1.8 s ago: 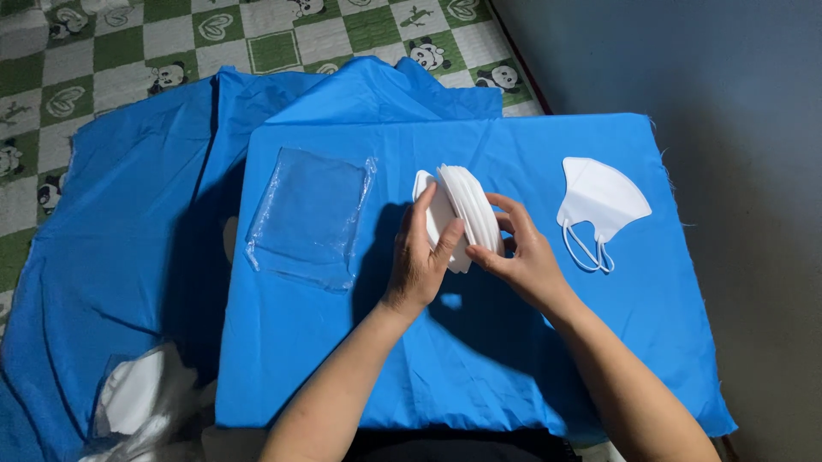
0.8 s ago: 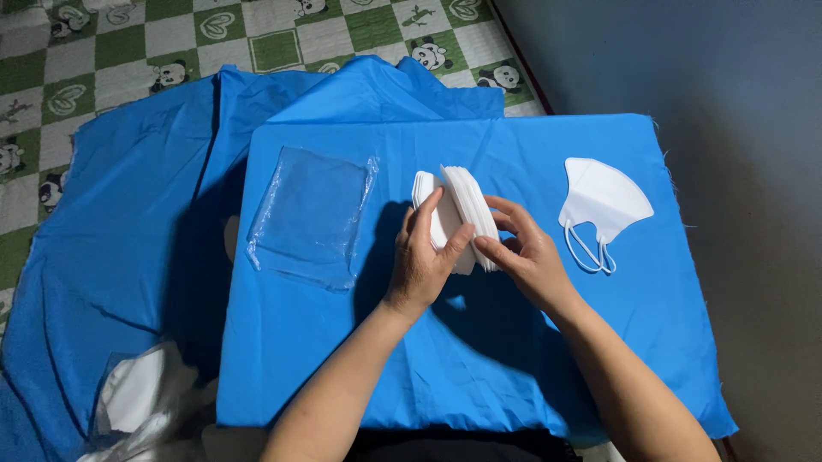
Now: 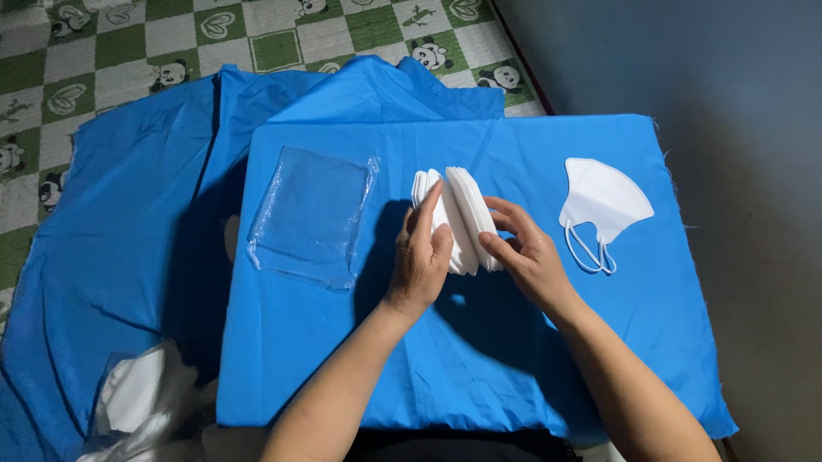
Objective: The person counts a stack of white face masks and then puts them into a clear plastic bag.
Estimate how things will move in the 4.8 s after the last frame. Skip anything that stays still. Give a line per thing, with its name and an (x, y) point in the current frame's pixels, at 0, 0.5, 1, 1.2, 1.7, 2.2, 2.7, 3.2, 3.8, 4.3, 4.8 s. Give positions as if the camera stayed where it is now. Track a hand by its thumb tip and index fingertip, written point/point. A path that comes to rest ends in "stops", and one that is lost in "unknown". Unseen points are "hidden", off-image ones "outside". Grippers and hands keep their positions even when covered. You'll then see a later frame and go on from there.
left hand: (442, 228)/(440, 181) (475, 229)/(435, 180) (452, 227)/(434, 177) (442, 230)/(437, 177) (443, 227)/(450, 200) (456, 224)/(440, 193) (464, 222)/(447, 192) (473, 232)/(444, 193) (467, 227)/(450, 204) (474, 227)/(448, 205) (448, 231)/(448, 194)
right hand: (480, 236)/(483, 199) (468, 244)/(477, 202) (472, 240)/(475, 203) (474, 239)/(476, 203) (467, 245)/(476, 203) (469, 244)/(476, 203) (466, 247)/(475, 207) (474, 233)/(469, 211) (466, 245)/(473, 206) (464, 248)/(473, 209) (469, 243)/(475, 208)

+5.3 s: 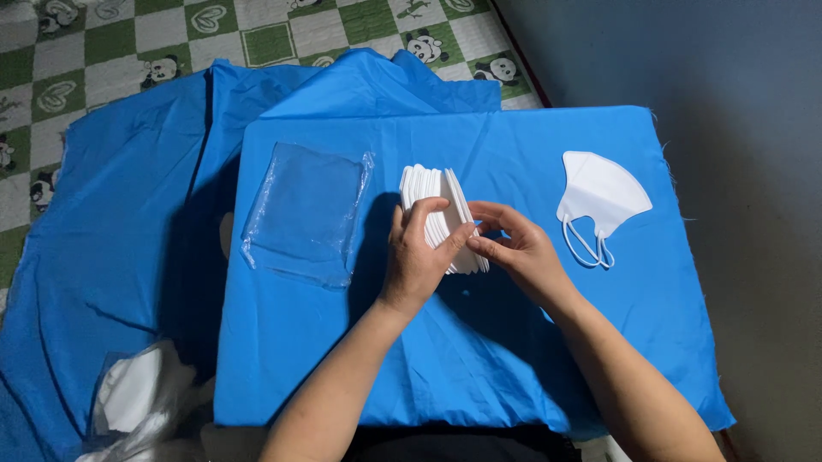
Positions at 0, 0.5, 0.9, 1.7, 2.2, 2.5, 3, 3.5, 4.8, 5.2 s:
stack of white face masks: (444, 217) (446, 218) (445, 218) (444, 218) (444, 218) (446, 218) (448, 218) (466, 221) stops
single white face mask: (602, 194) (602, 194) (602, 194) (602, 194) (602, 194) (602, 194) (602, 194) (602, 194) (467, 208) hidden
left hand: (474, 225)/(444, 201) (477, 228)/(443, 203) (472, 228)/(445, 205) (477, 228)/(446, 198) (469, 231)/(447, 202) (460, 231)/(445, 201) (451, 233)/(448, 195) (488, 246)/(421, 172) (417, 204)/(410, 175) (436, 209)/(412, 173)
right hand: (463, 243)/(470, 204) (465, 233)/(466, 202) (471, 234)/(469, 199) (460, 249)/(470, 204) (458, 246)/(467, 202) (468, 231)/(467, 201) (480, 226)/(469, 215) (547, 193)/(545, 169) (505, 225)/(519, 180) (492, 230)/(510, 189)

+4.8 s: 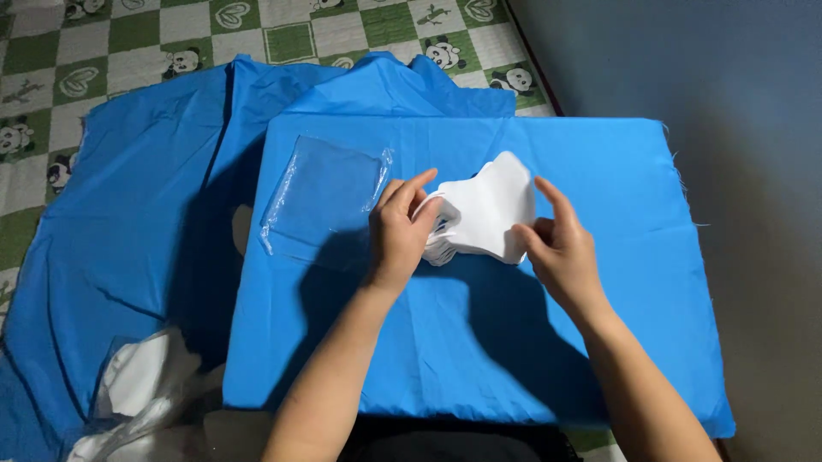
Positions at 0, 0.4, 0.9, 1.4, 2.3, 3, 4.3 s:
left hand: (437, 200)/(433, 171) (455, 206)/(433, 170) (501, 210)/(462, 198) (498, 246)/(479, 213) (484, 247)/(466, 204) (487, 248)/(472, 207) (477, 249)/(474, 212)
right hand: (522, 225)/(539, 182) (508, 230)/(527, 191) (500, 234)/(521, 210) (500, 245)/(520, 178) (496, 248)/(508, 189) (497, 249)/(519, 183) (500, 256)/(500, 189)

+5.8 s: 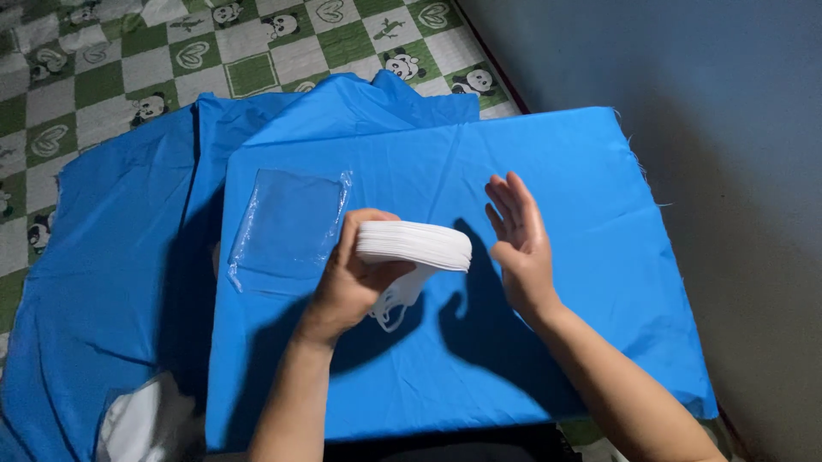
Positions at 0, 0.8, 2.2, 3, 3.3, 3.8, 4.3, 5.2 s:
stack of white face masks: (411, 250) (430, 242) (444, 251) (443, 253) (442, 256) (437, 271) (433, 270) (427, 270)
clear plastic bag: (290, 232) (290, 232) (290, 232) (307, 230) (352, 224) (379, 191) (412, 190) (422, 193)
left hand: (418, 266)/(389, 226) (441, 254)/(415, 218) (419, 302)/(401, 265) (277, 252)/(289, 207) (315, 226)/(318, 212) (355, 194)/(351, 175) (407, 213)/(394, 193) (413, 220)/(413, 204)
right hand: (490, 255)/(511, 178) (466, 276)/(467, 201) (458, 244)/(461, 205) (458, 244)/(462, 201) (459, 246)/(462, 202) (451, 261)/(446, 212) (447, 261)/(438, 216) (443, 255)/(429, 236)

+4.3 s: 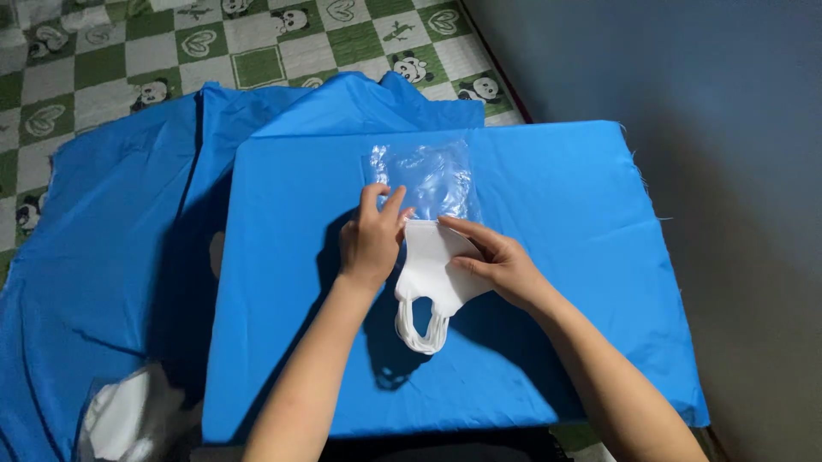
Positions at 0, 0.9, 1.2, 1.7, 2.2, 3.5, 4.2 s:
stack of white face masks: (437, 269) (430, 269) (429, 264) (421, 262) (417, 261) (418, 237) (411, 188)
left hand: (412, 211)/(400, 190) (418, 218)/(419, 202) (415, 234)/(365, 196) (418, 235)/(411, 230) (410, 231)/(401, 229) (390, 232)/(400, 228) (411, 254)/(370, 190)
right hand: (451, 261)/(445, 215) (447, 254)/(434, 235) (447, 252)/(443, 231) (438, 271)/(432, 227) (460, 284)/(424, 235) (456, 230)/(419, 208) (422, 199)/(382, 180)

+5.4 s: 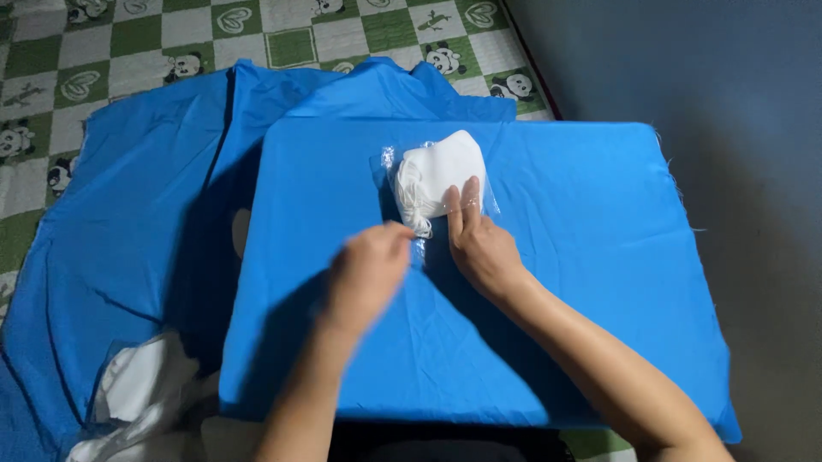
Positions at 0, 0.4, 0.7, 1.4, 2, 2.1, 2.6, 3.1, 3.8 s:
left hand: (404, 239)/(415, 235) (434, 226)/(444, 185) (440, 250)/(405, 200) (422, 220)/(429, 186) (421, 222)/(416, 176) (422, 221)/(413, 178) (411, 233)/(416, 193) (410, 221)/(410, 219) (419, 214)/(403, 213)
right hand: (468, 228)/(455, 188) (469, 226)/(462, 190) (474, 227)/(472, 191) (452, 243)/(453, 190) (457, 215)/(459, 186) (458, 216)/(461, 186) (424, 276)/(417, 265) (489, 268)/(454, 238) (483, 208)/(490, 207)

